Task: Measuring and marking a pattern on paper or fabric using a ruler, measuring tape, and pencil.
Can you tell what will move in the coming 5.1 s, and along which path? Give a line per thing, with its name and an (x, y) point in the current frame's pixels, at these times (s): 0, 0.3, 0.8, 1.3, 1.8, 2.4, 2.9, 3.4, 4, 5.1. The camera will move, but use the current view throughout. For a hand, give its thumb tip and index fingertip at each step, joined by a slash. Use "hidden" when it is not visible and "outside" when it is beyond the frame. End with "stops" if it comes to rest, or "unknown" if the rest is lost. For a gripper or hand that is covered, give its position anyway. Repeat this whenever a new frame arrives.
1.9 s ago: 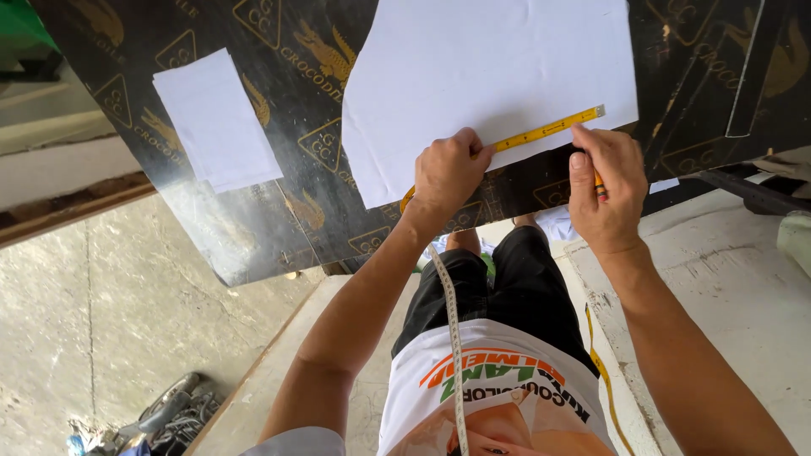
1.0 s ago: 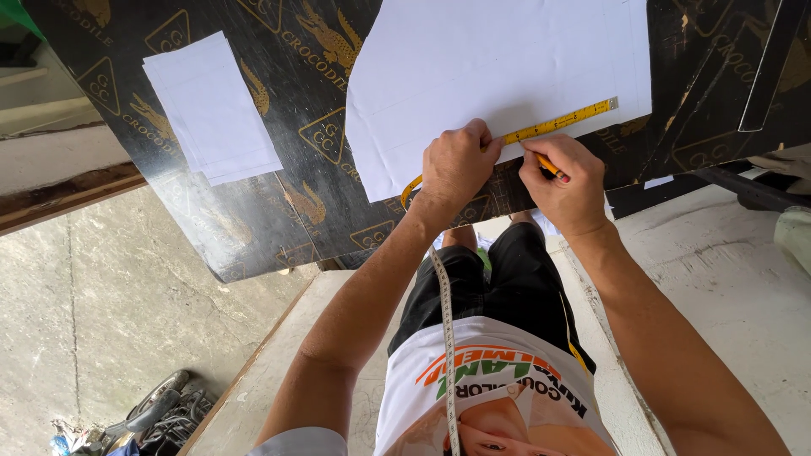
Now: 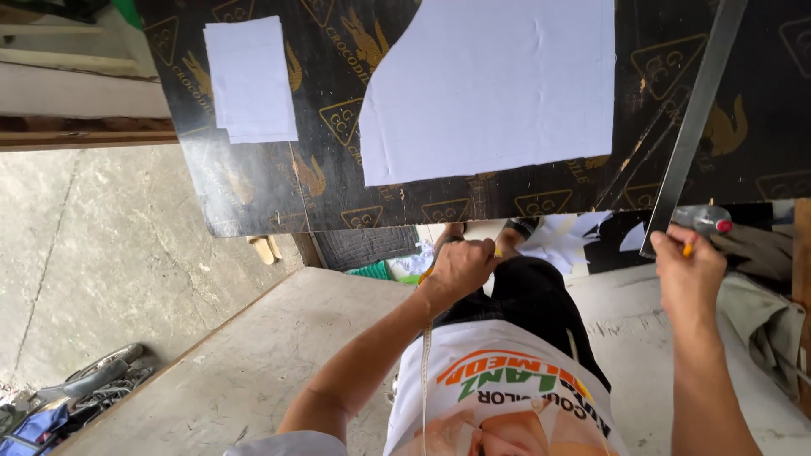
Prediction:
yellow measuring tape: (431, 271) (482, 261) (482, 261) (482, 261) (482, 261) (482, 261) (475, 304) (473, 342) (371, 246) (428, 171)
orange pencil: (688, 248) (569, 258) (537, 246) (557, 224) (514, 76) hidden hidden hidden hidden (534, 126)
long black ruler: (699, 108) (531, 141) (487, 122) (483, 119) (484, 117) (485, 129) (586, 89) (600, 63) stops
left hand: (500, 258)/(482, 257) (500, 172)/(486, 141) (500, 149)/(493, 95) (502, 156)/(492, 93) (502, 154)/(492, 89) (503, 158)/(491, 93) (504, 234)/(478, 238) (519, 280)/(523, 274) (438, 175)/(449, 165) (468, 98)/(461, 79)
right hand: (659, 236)/(666, 239) (544, 253)/(541, 250) (511, 242)/(510, 241) (560, 209)/(543, 218) (506, 74)/(502, 60) (531, 205)/(530, 234) (607, 183)/(614, 186) (521, 232)/(507, 249) (429, 224)/(422, 244) (520, 119)/(522, 115)

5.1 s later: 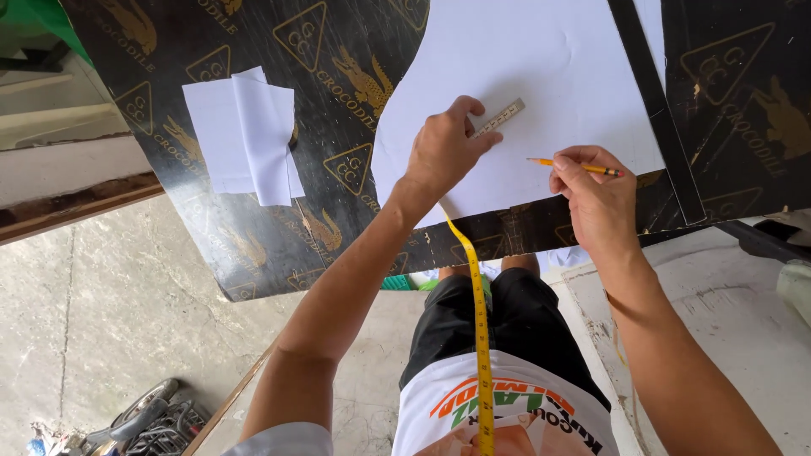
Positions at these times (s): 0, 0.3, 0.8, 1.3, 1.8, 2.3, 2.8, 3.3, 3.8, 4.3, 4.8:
orange pencil: (574, 166) (581, 158) (575, 166) (529, 170) (517, 160) (517, 159) (530, 139) (512, 170) (558, 148) (541, 131) (526, 134)
left hand: (491, 138)/(479, 117) (467, 137)/(468, 129) (449, 101)/(472, 129) (494, 114)/(482, 123) (494, 115)/(483, 122) (486, 118)/(474, 122) stops
right hand: (556, 160)/(557, 154) (563, 153)/(553, 138) (551, 157)/(542, 144) (518, 163)/(505, 156) (515, 163)/(502, 154) (512, 163)/(500, 150) (510, 126)/(509, 117) (498, 143)/(491, 123) (547, 120)/(526, 112) (515, 121)/(514, 118) (513, 115)/(515, 125)

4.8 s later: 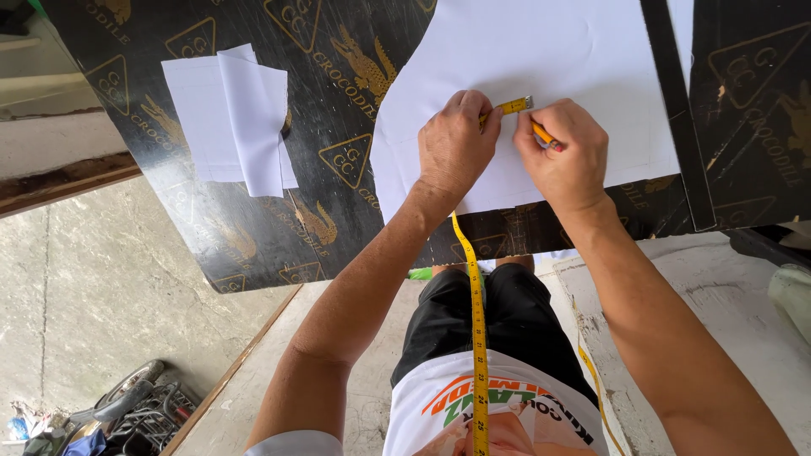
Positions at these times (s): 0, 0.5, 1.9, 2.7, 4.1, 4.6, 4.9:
yellow measuring tape: (470, 256) (491, 297) (499, 305) (463, 313) (461, 302) (458, 297) (456, 297)
orange pencil: (542, 133) (588, 244) (718, 205) (625, 268) (575, 286) (563, 147) (544, 136)
long black ruler: (674, 94) (674, 94) (677, 104) (705, 162) (520, 182) stops
left hand: (496, 113)/(484, 116) (515, 188)/(503, 192) (473, 205)/(498, 188) (485, 178)/(473, 147) (536, 197)/(513, 130) stops
right hand: (528, 112)/(531, 123) (567, 213)/(561, 196) (710, 183)/(734, 159) (591, 255)/(591, 255) (550, 279)/(549, 286) (553, 145)/(546, 134) (530, 129)/(522, 116)

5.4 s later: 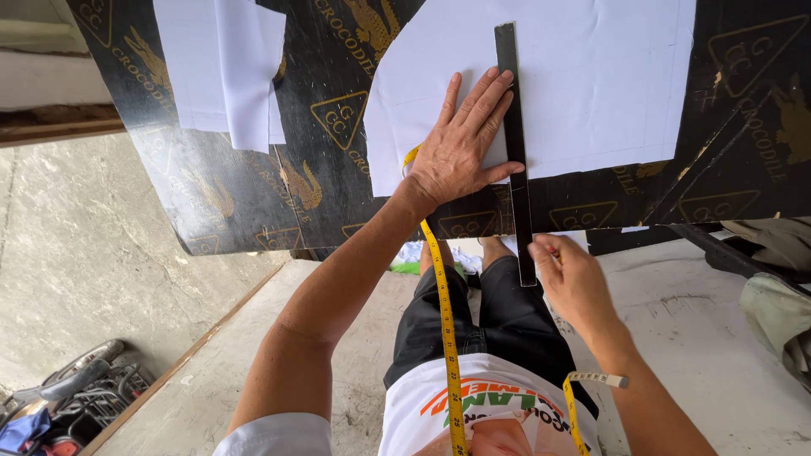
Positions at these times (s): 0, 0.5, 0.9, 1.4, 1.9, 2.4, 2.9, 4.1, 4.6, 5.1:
yellow measuring tape: (438, 266) (445, 263) (448, 266) (445, 266) (444, 267) (443, 261) (442, 266) (465, 294) (432, 232) (406, 220)
orange pencil: (556, 256) (532, 264) (534, 264) (542, 206) (554, 122) (532, 95) (516, 115) hidden (496, 145) (480, 127)
long black ruler: (516, 155) (487, 169) (489, 167) (489, 166) (490, 164) (489, 162) (490, 162) hidden hidden hidden
left hand: (529, 166)/(510, 91) (503, 170)/(483, 95) (503, 172)/(485, 97) (502, 175)/(487, 99) (504, 174)/(489, 97) (503, 171)/(490, 96) (503, 172)/(486, 96) (415, 174)/(419, 182) (473, 83)/(455, 95) (476, 77)/(454, 94)
right hand: (533, 250)/(535, 239) (509, 258)/(505, 256) (512, 258)/(507, 255) (519, 252)/(508, 261) (540, 118)/(529, 109) (521, 94)/(513, 80) (500, 107)/(489, 85) unknown

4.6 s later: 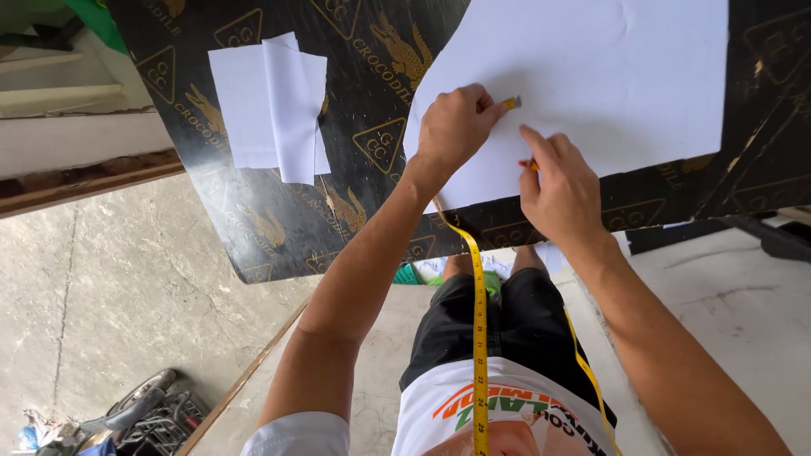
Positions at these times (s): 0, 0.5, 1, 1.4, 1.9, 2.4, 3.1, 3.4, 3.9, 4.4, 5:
yellow measuring tape: (474, 251) (448, 242) (419, 229) (383, 232) (395, 220) (407, 221) (406, 222) (398, 225) (403, 228) (386, 232) (398, 272)
orange pencil: (531, 165) (512, 148) (513, 146) (516, 142) (503, 146) (501, 143) (502, 140) (509, 140) (462, 130) (463, 133) (480, 215)
left hand: (502, 108)/(486, 121) (505, 102)/(484, 120) (424, 129)/(414, 136) (409, 130)/(401, 138) (411, 130)/(402, 137) (410, 127)/(402, 138) (409, 128)/(399, 139) (410, 130)/(400, 138) (410, 130)/(401, 138) (409, 129)/(399, 137) (432, 193)/(421, 196)
right hand: (534, 166)/(524, 132) (519, 156)/(513, 105) (517, 155)/(511, 105) (516, 149)/(509, 104) (498, 151)/(503, 110) (496, 147)/(508, 106) (497, 147)/(507, 101) (503, 139)/(504, 100) (443, 130)/(437, 121) (444, 129)/(436, 127) (469, 210)/(458, 188)

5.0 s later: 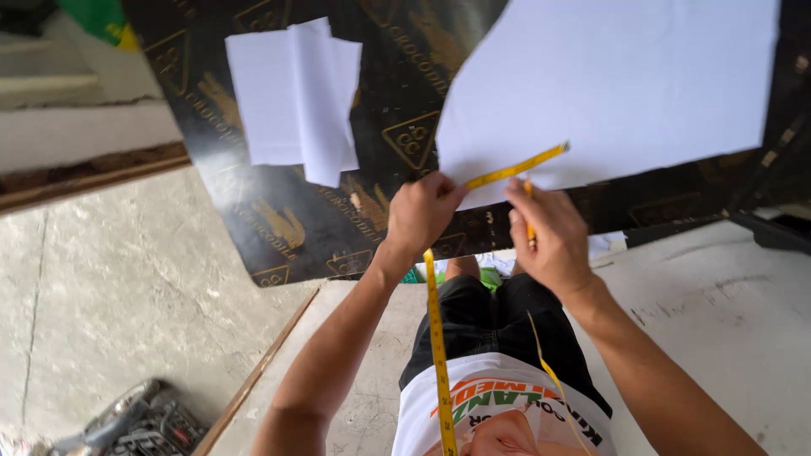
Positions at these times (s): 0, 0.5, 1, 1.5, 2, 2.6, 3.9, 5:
yellow measuring tape: (431, 272) (478, 278) (470, 278) (468, 277) (452, 282) (435, 289) (470, 366) (477, 329)
orange pencil: (530, 213) (574, 214) (574, 216) (574, 213) (574, 213) (528, 214) (806, 193) (518, 292)
left hand: (467, 190)/(453, 193) (471, 194)/(457, 200) (470, 193)/(458, 200) (470, 195)/(456, 202) (468, 195)/(455, 200) (468, 197)/(455, 202) (477, 302)/(463, 302) (485, 195)/(467, 132)
right hand: (516, 208)/(507, 185) (555, 219)/(555, 195) (556, 216)/(560, 191) (557, 214)/(560, 187) (549, 202)/(541, 185) (501, 203)/(493, 198) (810, 200)/(801, 185) (495, 297)/(509, 302)

